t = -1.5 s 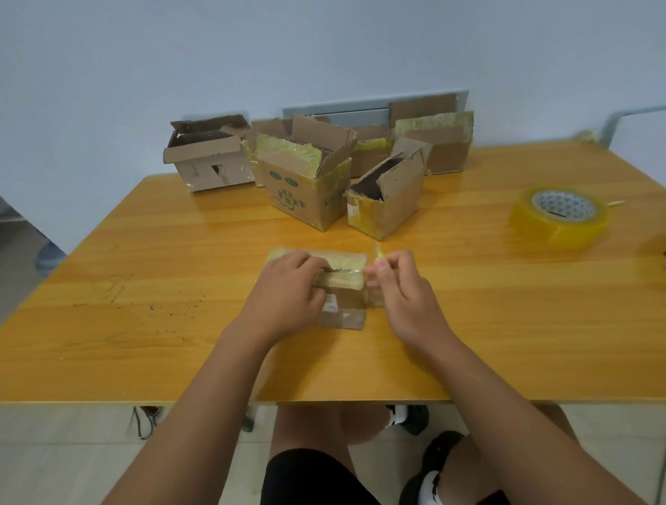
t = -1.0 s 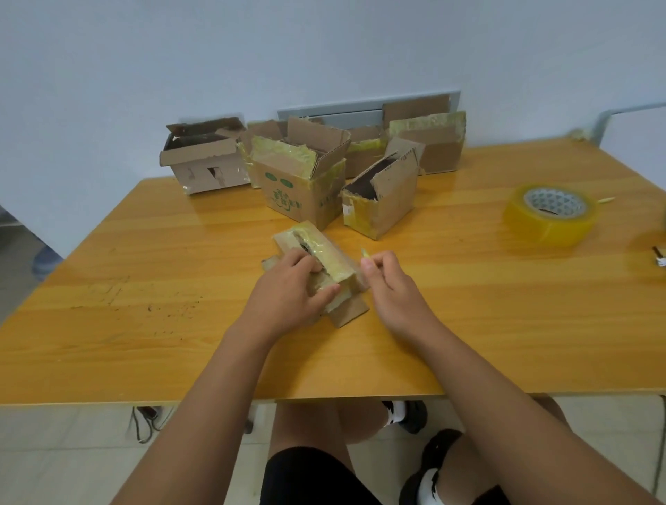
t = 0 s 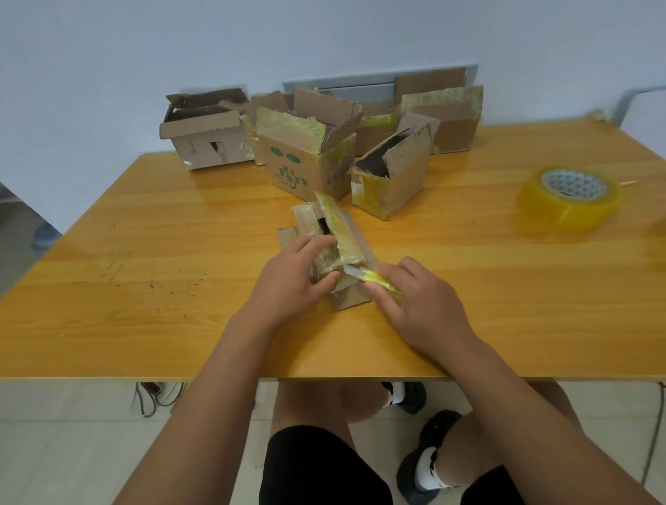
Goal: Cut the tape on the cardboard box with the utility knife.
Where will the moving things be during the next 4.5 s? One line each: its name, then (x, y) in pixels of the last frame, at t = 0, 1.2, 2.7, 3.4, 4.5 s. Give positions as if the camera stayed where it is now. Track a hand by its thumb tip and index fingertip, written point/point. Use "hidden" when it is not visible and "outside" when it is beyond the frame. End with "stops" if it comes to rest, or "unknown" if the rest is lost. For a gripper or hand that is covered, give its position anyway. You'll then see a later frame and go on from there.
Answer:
yellow utility knife: (375, 278) (374, 274) (393, 264) (381, 270) (392, 238)
left hand: (336, 272)/(335, 238) (343, 270)/(338, 229) (341, 269)/(338, 227) (342, 268)/(336, 228) (346, 267)/(352, 216)
right hand: (367, 285)/(373, 267) (366, 274)/(378, 278) (399, 269)/(405, 253) (384, 278)/(391, 259) (359, 253)/(380, 240)

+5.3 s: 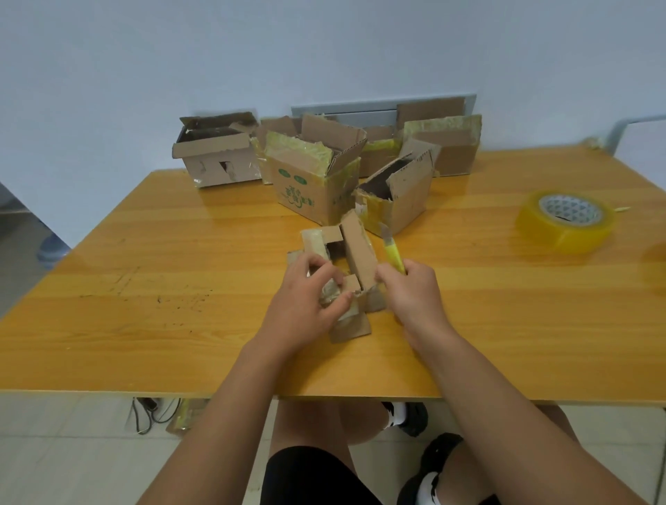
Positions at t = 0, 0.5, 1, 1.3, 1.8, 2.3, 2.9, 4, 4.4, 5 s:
small taped cardboard box with white label: (338, 275) (337, 280) (318, 284) (320, 284) stops
yellow utility knife: (394, 256) (383, 268) (409, 266) (396, 288) (390, 286) (382, 285) (378, 285) (379, 287) (404, 249) (385, 251)
left hand: (351, 291)/(342, 285) (344, 312)/(356, 283) (374, 311)/(350, 281) (359, 304)/(351, 279) (361, 301)/(349, 277) (363, 302)/(349, 277) (364, 298)/(348, 276) (365, 297)/(350, 274) (363, 303)/(350, 280) (360, 302)/(352, 284)
right hand: (377, 270)/(386, 276) (378, 269)/(368, 264) (410, 274)/(408, 280) (398, 289)/(392, 274) (392, 285)/(385, 273) (383, 282)/(375, 271) (381, 283)/(374, 274) (382, 284)/(375, 275) (399, 254)/(406, 233) (361, 264)/(371, 255)

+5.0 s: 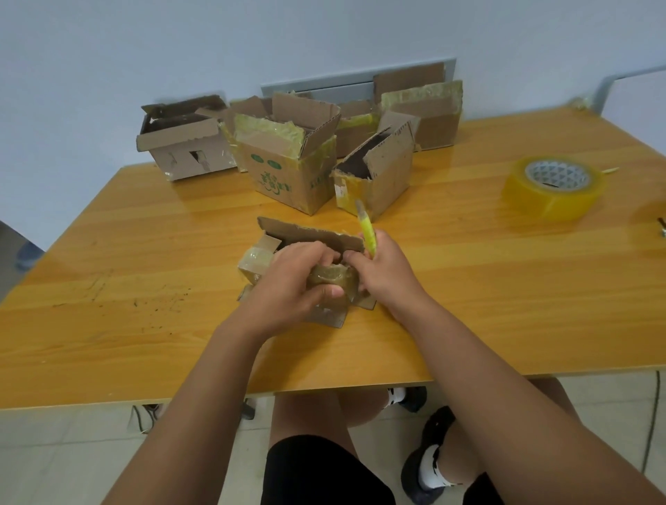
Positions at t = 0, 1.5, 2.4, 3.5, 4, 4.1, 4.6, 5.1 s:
small taped cardboard box with white label: (306, 273) (294, 300) (285, 277) stops
yellow utility knife: (367, 233) (370, 243) (370, 268) (348, 270) (384, 252) (383, 252) (358, 227) (355, 226)
left hand: (343, 290)/(332, 272) (280, 258)/(283, 265) (309, 263)/(315, 242) (310, 249)/(318, 239) (306, 241)/(313, 248) (308, 240)/(314, 250) (319, 233)/(309, 220) (285, 250)/(265, 228)
right hand: (343, 250)/(353, 239) (333, 249)/(349, 251) (336, 281)/(344, 275) (344, 279)/(350, 259) (378, 256)/(385, 242) (372, 255)/(380, 248) (330, 238)/(347, 240) (335, 241)/(343, 238)

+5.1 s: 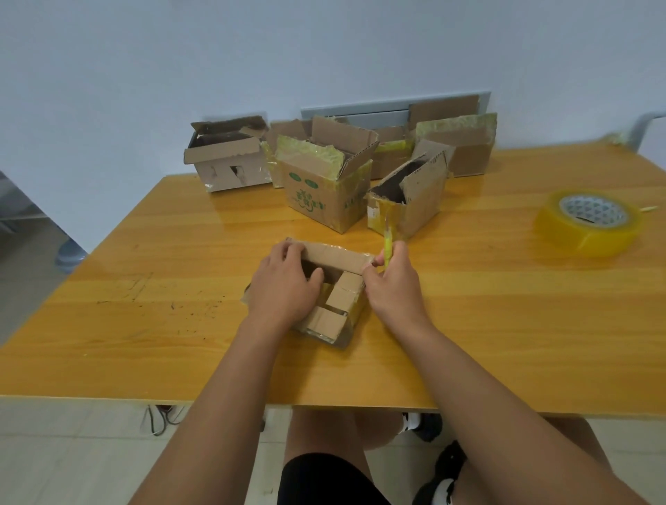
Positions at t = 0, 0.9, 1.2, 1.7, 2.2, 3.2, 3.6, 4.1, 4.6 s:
small taped cardboard box with white label: (315, 292) (306, 265) (310, 252) (293, 272) (301, 261) (317, 304) (319, 304) stops
yellow utility knife: (388, 248) (386, 236) (403, 247) (374, 281) (401, 252) (353, 266) (335, 283) (338, 286) (330, 288)
left hand: (318, 266)/(299, 243) (256, 244)/(239, 224) (267, 250)/(271, 235) (271, 251)/(276, 251) (267, 254)/(271, 243) (319, 293)/(327, 273) (321, 299)/(303, 268) (326, 307)/(305, 271) (323, 309)/(308, 273)
right hand: (367, 261)/(376, 259) (346, 259)/(371, 247) (372, 255)/(382, 250) (350, 291)/(359, 288) (361, 253)/(381, 255) (342, 287)/(361, 278) (329, 295)/(342, 273) (332, 293)/(347, 264) (328, 295)/(337, 263)

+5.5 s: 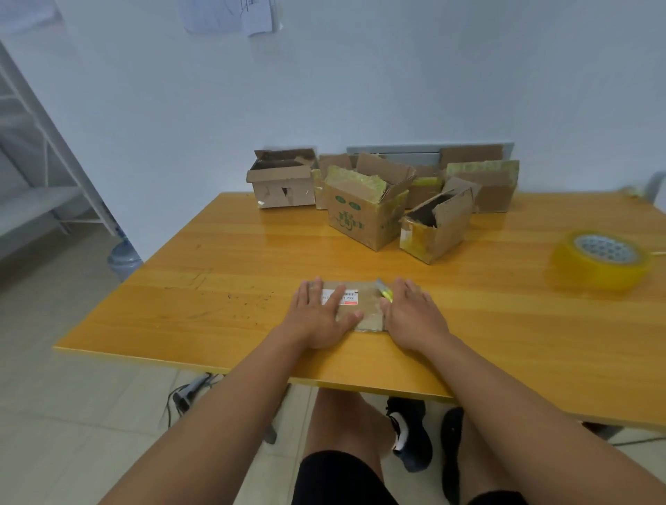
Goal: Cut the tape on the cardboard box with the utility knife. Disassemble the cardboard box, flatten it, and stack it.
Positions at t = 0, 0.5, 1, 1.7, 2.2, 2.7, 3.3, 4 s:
small taped cardboard box with white label: (362, 307) (354, 300) (309, 287) (244, 253) (219, 249) (219, 226) (226, 210) (225, 212)
yellow utility knife: (388, 295) (390, 265) (348, 249) (272, 236) (252, 237) (263, 229) (265, 231) (302, 226)
left hand: (359, 314)/(341, 284) (352, 313)/(315, 261) (295, 280)/(261, 228) (232, 258)/(224, 242) (223, 266)/(229, 250) (230, 236)/(226, 229) (238, 222)/(228, 210) (272, 184)/(272, 166)
right hand: (382, 299)/(396, 280) (385, 271)/(396, 276) (326, 264)/(339, 263) (262, 248)/(265, 244) (255, 245)/(260, 243) (264, 232)/(268, 234) (268, 234)/(270, 234) (310, 228)/(307, 227)

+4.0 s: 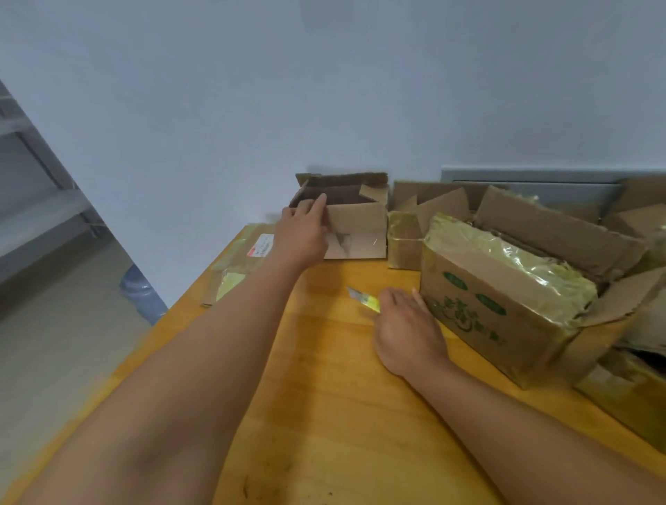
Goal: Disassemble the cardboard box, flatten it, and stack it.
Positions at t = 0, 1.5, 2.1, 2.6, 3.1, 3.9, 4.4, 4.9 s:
yellow utility knife: (370, 303) (591, 417) outside outside outside outside outside outside
brown cardboard box with torn hole in its side: (341, 217) (422, 498) outside outside outside outside outside outside
left hand: (321, 225)/(321, 195) outside/(378, 496) outside outside outside/(466, 499) outside outside/(559, 478) outside/(523, 504)
right hand: (385, 310)/(378, 304) (578, 439)/(547, 349) outside outside outside outside outside outside/(659, 450)

